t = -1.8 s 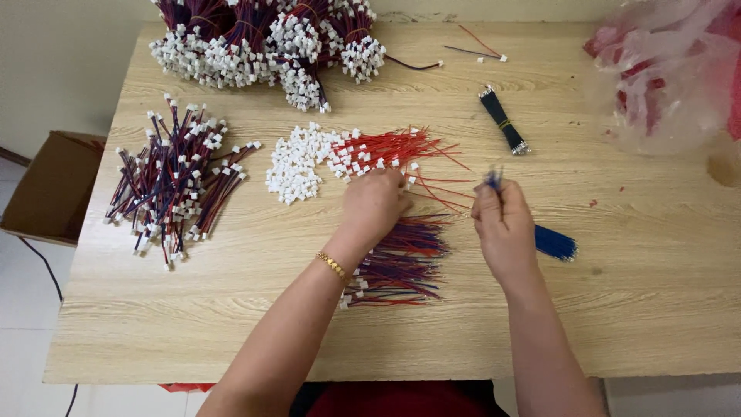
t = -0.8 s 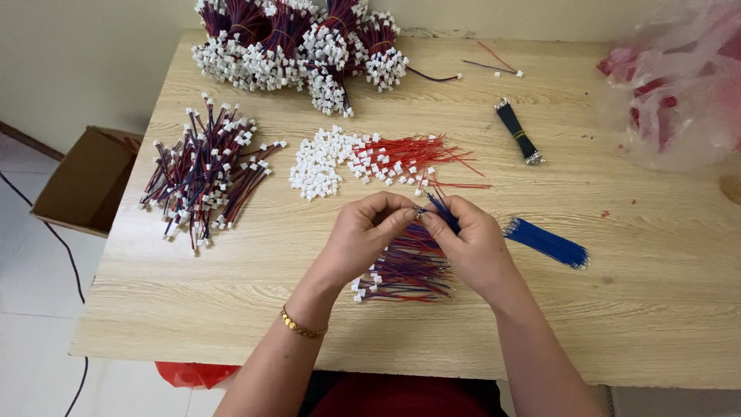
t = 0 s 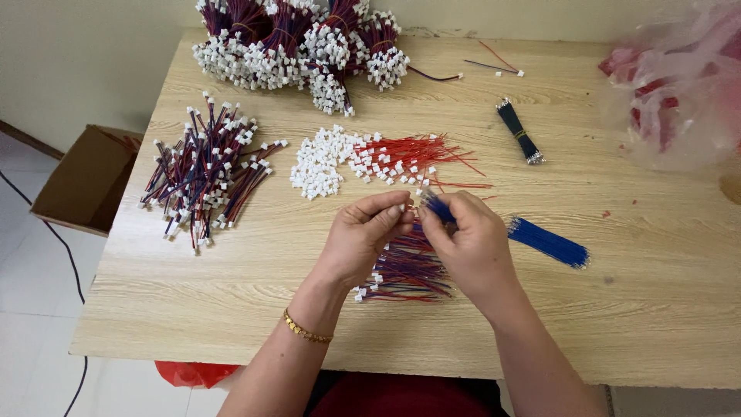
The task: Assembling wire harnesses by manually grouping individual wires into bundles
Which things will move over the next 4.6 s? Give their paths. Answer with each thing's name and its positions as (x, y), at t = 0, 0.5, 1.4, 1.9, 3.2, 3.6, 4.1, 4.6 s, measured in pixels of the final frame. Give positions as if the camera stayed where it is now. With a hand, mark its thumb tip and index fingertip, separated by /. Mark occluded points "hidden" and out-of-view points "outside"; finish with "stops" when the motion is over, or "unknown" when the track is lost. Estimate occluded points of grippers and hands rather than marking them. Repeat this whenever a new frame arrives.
small bunch of blue wires: (440, 210) (437, 210) (522, 182) (467, 205) (437, 212) (435, 213) (434, 213) (429, 216)
red wire with white connector: hidden hidden hidden (436, 183) (412, 215) stops
left hand: (398, 211)/(405, 198) (401, 212)/(409, 200) (406, 210)/(399, 199) (408, 191)/(404, 185) (393, 208)/(403, 199) (395, 207)/(406, 200) (400, 210)/(408, 205) (407, 212)/(414, 206)
right hand: (423, 211)/(428, 208) (424, 214)/(428, 207) (517, 179)/(501, 185) (458, 205)/(453, 208) (418, 214)/(423, 211) (418, 215)/(423, 214) (419, 215)/(429, 214) (414, 217)/(420, 216)

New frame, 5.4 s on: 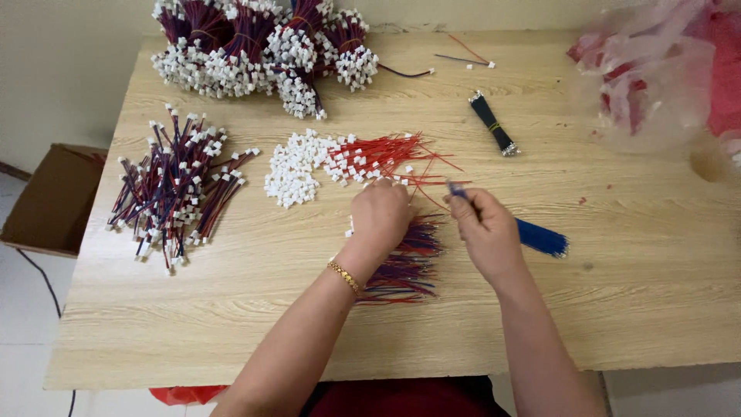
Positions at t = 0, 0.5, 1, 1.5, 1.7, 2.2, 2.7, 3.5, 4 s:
small bunch of blue wires: (459, 193) (445, 211) (423, 220) (416, 220) (414, 219) (416, 216) (410, 222) (470, 192) (456, 197)
red wire with white connector: hidden (395, 188) (398, 222) (393, 222) (390, 223) (390, 221) (390, 221) hidden hidden
left hand: (410, 209)/(399, 202) (387, 209)/(392, 194) (384, 227)/(388, 222) (371, 220)/(383, 213) (371, 220)/(382, 212) (372, 219)/(382, 212) (385, 219)/(395, 213) (407, 162)/(412, 167) (402, 182)/(404, 171)
right hand: (456, 196)/(451, 205) (428, 213)/(427, 213) (401, 226)/(403, 221) (398, 222)/(404, 218) (397, 226)/(399, 221) (396, 225)/(401, 219) (394, 225)/(399, 221) (465, 192)/(463, 208) (442, 192)/(440, 195)

